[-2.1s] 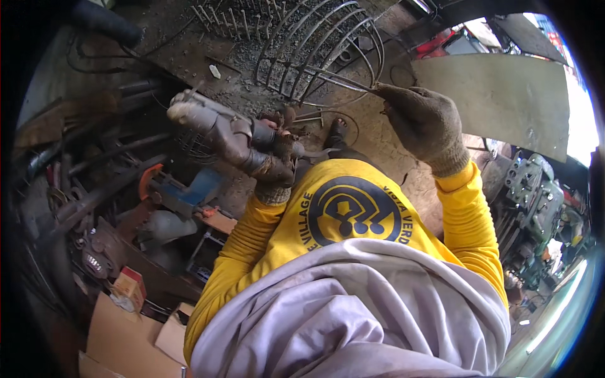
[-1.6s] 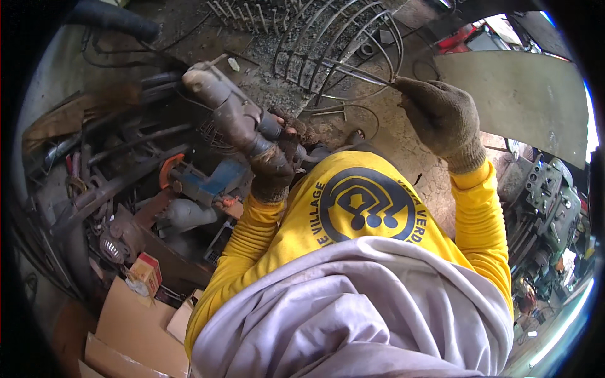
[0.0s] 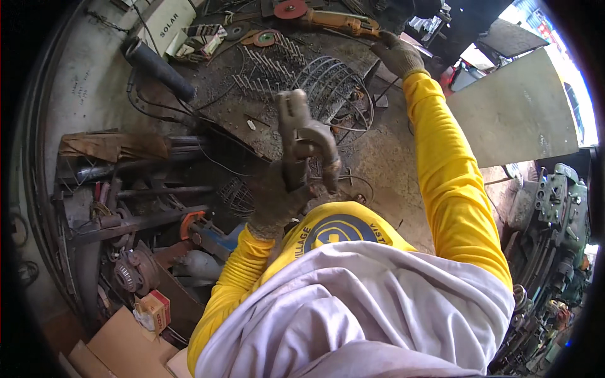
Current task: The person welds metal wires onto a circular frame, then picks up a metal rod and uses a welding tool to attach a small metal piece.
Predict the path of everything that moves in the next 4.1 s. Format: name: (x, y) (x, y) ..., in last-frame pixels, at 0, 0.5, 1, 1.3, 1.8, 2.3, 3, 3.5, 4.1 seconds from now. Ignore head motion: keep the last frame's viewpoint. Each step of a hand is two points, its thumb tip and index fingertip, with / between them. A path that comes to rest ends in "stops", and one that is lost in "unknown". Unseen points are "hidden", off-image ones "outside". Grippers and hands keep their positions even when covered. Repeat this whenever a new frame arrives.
welding electrode holder with cable: (301, 134) (448, 130) (468, 160) (469, 158) (482, 134) (488, 129) (468, 146) hidden hidden
left hand: (316, 188)/(309, 167) (420, 161)/(417, 142) (450, 196)/(451, 171) (445, 205)/(448, 194) (446, 186)/(440, 175) (394, 175)/(394, 159) (367, 4)/outside outside outside
right hand: (374, 45)/(379, 37) (421, 149)/(448, 126) (459, 161)/(457, 155) (457, 167)/(455, 160) (472, 149)/(488, 139) (474, 135)/(488, 129) (459, 159)/(473, 144) unknown

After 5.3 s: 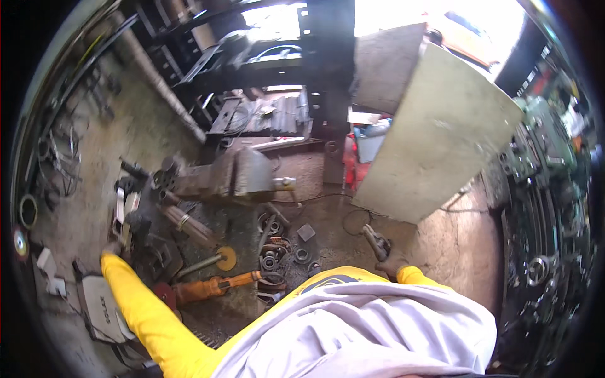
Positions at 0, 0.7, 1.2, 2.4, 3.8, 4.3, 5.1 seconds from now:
welding electrode holder with cable: (377, 243) (398, 264) (394, 278) outside outside outside outside
long grey welding electrode: hidden (133, 319) outside outside outside outside outside
left hand: (120, 254)/(118, 253) (78, 358)/(77, 345) outside outside outside outside outside
right hand: (379, 265)/(388, 243) (402, 285)/(408, 260) (397, 303)/(403, 269) outside outside outside outside

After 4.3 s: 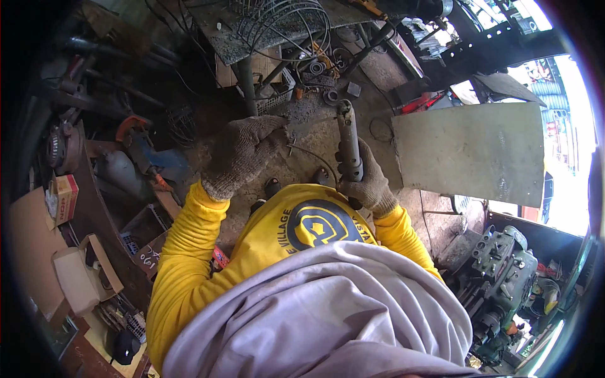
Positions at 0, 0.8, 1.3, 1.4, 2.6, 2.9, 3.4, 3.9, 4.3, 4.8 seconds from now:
welding electrode holder with cable: (349, 144) (364, 148) (374, 151) (374, 150) (130, 153) (109, 174) (127, 128) (135, 79) (149, 50) (162, 50)
long grey welding electrode: (307, 115) (317, 122) (335, 117) (336, 116) (113, 69) (96, 68) (147, 5) outside outside (159, 1)
left hand: (280, 137)/(283, 121) (281, 136)/(277, 129) (298, 128)/(301, 124) (301, 126)/(303, 121) (167, 152)/(156, 143) (124, 182)/(125, 161) (163, 140)/(149, 118) (165, 87)/(167, 78) (166, 59)/(173, 55) (165, 51)/(178, 44)
right hand: (341, 187)/(348, 140) (350, 189)/(358, 143) (351, 189)/(362, 147) (350, 188)/(362, 146) (282, 90)/(279, 60) (333, 7)/(335, 2) (323, 7)/(323, 6) (351, 30)/(352, 26) (376, 47)/(400, 41) (335, 209)/(332, 216)

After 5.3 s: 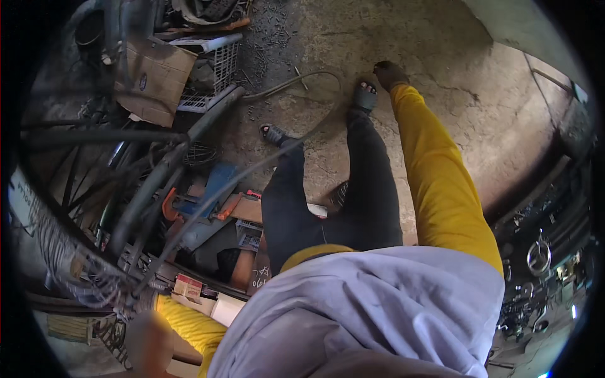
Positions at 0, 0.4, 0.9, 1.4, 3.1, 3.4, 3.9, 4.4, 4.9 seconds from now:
welding electrode holder with cable: (128, 304) (132, 303) (137, 302) (142, 300) (122, 263) (123, 263) (123, 275) (122, 280) (114, 271)
short dark metal rod: hidden (340, 35) (356, 33) (404, 98) (103, 308) (103, 303) stops
left hand: (125, 263)/(123, 249) (128, 257)/(127, 246) (136, 254)/(137, 244) (138, 277)/(135, 264) (142, 271)/(136, 268) (142, 271)/(137, 268) (138, 277)/(132, 275) (142, 285)/(132, 280) (141, 285)/(122, 270)
right hand: (373, 73)/(374, 67) (356, 35)/(358, 31) (358, 38)/(359, 35) (417, 128)/(418, 121) (120, 341)/(110, 327) (122, 337)/(109, 324) (125, 333)/(112, 323) stops

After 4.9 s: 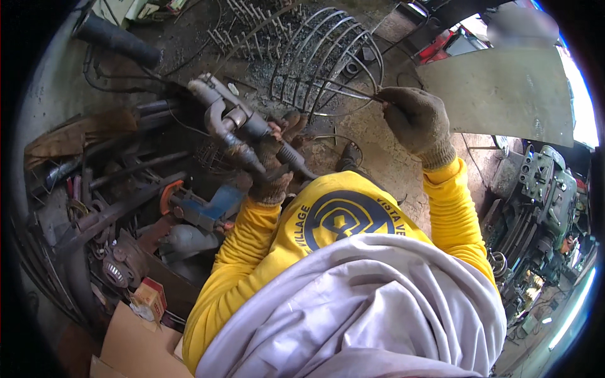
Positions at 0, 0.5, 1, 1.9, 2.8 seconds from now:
welding electrode holder with cable: (234, 118) (248, 116) (251, 112) (248, 115) (254, 113)
long grey welding electrode: (249, 36) (256, 41) (256, 40) (255, 40) (265, 39)
left hand: (272, 151)/(257, 123) (303, 161)/(281, 127) (302, 161)/(282, 124) (304, 147)/(295, 124) (309, 144)/(303, 122)

